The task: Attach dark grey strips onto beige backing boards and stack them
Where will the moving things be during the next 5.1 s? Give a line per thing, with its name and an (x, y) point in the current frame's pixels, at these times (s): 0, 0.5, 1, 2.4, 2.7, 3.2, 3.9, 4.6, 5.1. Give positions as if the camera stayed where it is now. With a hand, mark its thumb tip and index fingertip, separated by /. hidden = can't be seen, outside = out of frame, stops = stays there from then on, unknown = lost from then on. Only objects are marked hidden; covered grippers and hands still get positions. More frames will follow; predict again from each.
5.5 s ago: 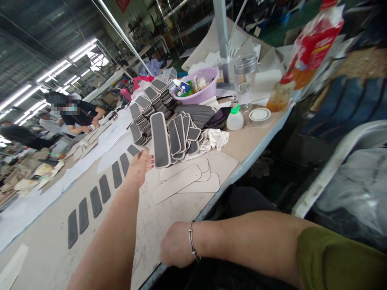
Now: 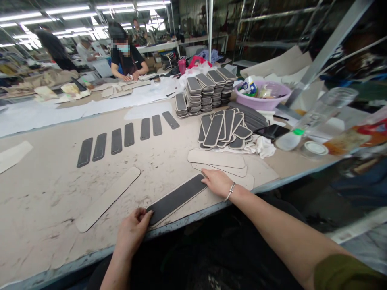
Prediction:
beige backing board: (178, 201) (178, 201) (178, 201) (178, 201) (178, 201) (178, 201) (178, 201) (187, 214) (179, 206)
dark grey strip: (177, 198) (177, 198) (177, 197) (173, 203) (176, 202) (176, 202) (176, 202) (187, 214) (179, 206)
left hand: (151, 211)/(147, 218) (149, 211)/(147, 219) (149, 211)/(146, 219) (147, 217)/(148, 209) (147, 216)/(149, 209) (143, 210)/(140, 202) (156, 222)/(154, 205) (167, 200)/(156, 196) (177, 199)/(169, 189)
right hand: (203, 180)/(202, 174) (201, 178)/(200, 175) (201, 180)/(201, 176) (191, 184)/(190, 170) (173, 228)/(170, 197) (192, 203)/(193, 177) (192, 204)/(194, 177) (200, 223)/(201, 217) (201, 216)/(198, 208)

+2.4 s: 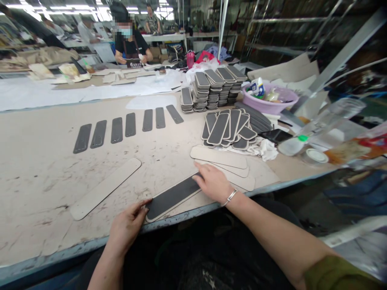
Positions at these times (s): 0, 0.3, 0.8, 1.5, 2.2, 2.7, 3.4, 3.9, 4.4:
beige backing board: (175, 198) (175, 198) (175, 198) (175, 198) (187, 209) (179, 200) (178, 186) (211, 116) (214, 124)
dark grey strip: (174, 197) (178, 196) (178, 196) (178, 196) (188, 209) (179, 200) (178, 186) (211, 115) (214, 123)
left hand: (146, 209)/(148, 201) (146, 209)/(148, 202) (144, 202)/(140, 194) (156, 215)/(154, 198) (169, 193)/(157, 189) (178, 194)/(170, 183) (188, 172)/(181, 174) (218, 98)/(208, 106) (202, 156)/(202, 145)
right hand: (194, 179)/(193, 165) (174, 222)/(172, 191) (193, 199)/(196, 173) (194, 199)/(197, 173) (202, 219)/(202, 213) (201, 212)/(199, 204) (213, 207)/(210, 204) (206, 216)/(206, 218) (211, 207)/(210, 207)

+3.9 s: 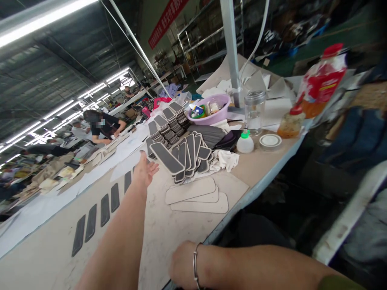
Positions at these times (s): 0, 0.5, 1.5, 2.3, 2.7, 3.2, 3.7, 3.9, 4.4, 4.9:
beige backing board: (167, 159) (177, 160) stops
dark grey strip: (167, 158) (177, 159) stops
beige backing board: (190, 190) (189, 189) (159, 265) (155, 272) stops
dark grey strip: (91, 222) (91, 222) (91, 222) (91, 222) (89, 228) (100, 245) (124, 282) (135, 274) (151, 272) (153, 271)
left hand: (150, 155)/(153, 159) (172, 202)/(169, 190) outside (89, 244)/(92, 244) (92, 239)/(90, 241) unknown
right hand: (183, 282)/(185, 284) (184, 269)/(185, 268) (178, 260)/(165, 248) unknown

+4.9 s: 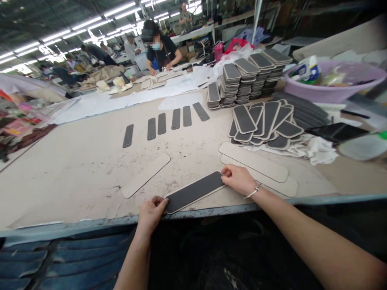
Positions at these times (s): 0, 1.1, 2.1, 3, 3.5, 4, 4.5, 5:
left hand: (168, 199)/(164, 206) (166, 198)/(164, 201) (168, 197)/(160, 197) (171, 198)/(167, 197) (170, 203)/(165, 194) (173, 203)/(169, 195) stops
right hand: (225, 178)/(223, 175) (224, 179)/(220, 174) (225, 178)/(221, 174) (195, 214)/(194, 186) (219, 181)/(218, 171) (226, 175)/(228, 160) (226, 175)/(226, 164) (226, 175)/(226, 163)

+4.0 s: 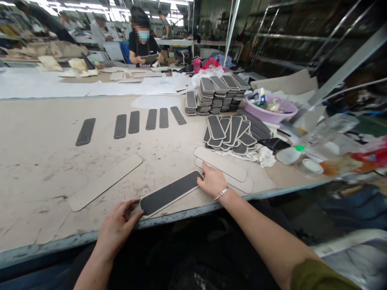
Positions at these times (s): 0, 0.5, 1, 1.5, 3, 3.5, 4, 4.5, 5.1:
beige backing board: (172, 195) (172, 195) (172, 195) (172, 195) (172, 195) (173, 196) (185, 195) (179, 205) (156, 194)
dark grey strip: (171, 193) (171, 193) (171, 193) (171, 193) (171, 193) (174, 195) (184, 194) (178, 205) (156, 193)
left hand: (142, 210)/(138, 203) (141, 210)/(138, 203) (141, 211)/(138, 204) (141, 212)/(138, 203) (146, 209)/(141, 200) (147, 208)/(141, 202) (143, 165)/(139, 161) (160, 169)/(159, 169) (131, 169)/(133, 168)
right hand: (199, 177)/(202, 163) (199, 178)/(200, 167) (199, 177)/(200, 166) (192, 180)/(201, 159) (203, 177)/(204, 159) (203, 178)/(201, 168) (180, 190)/(179, 187) (174, 192)/(175, 199) (172, 208)/(172, 204)

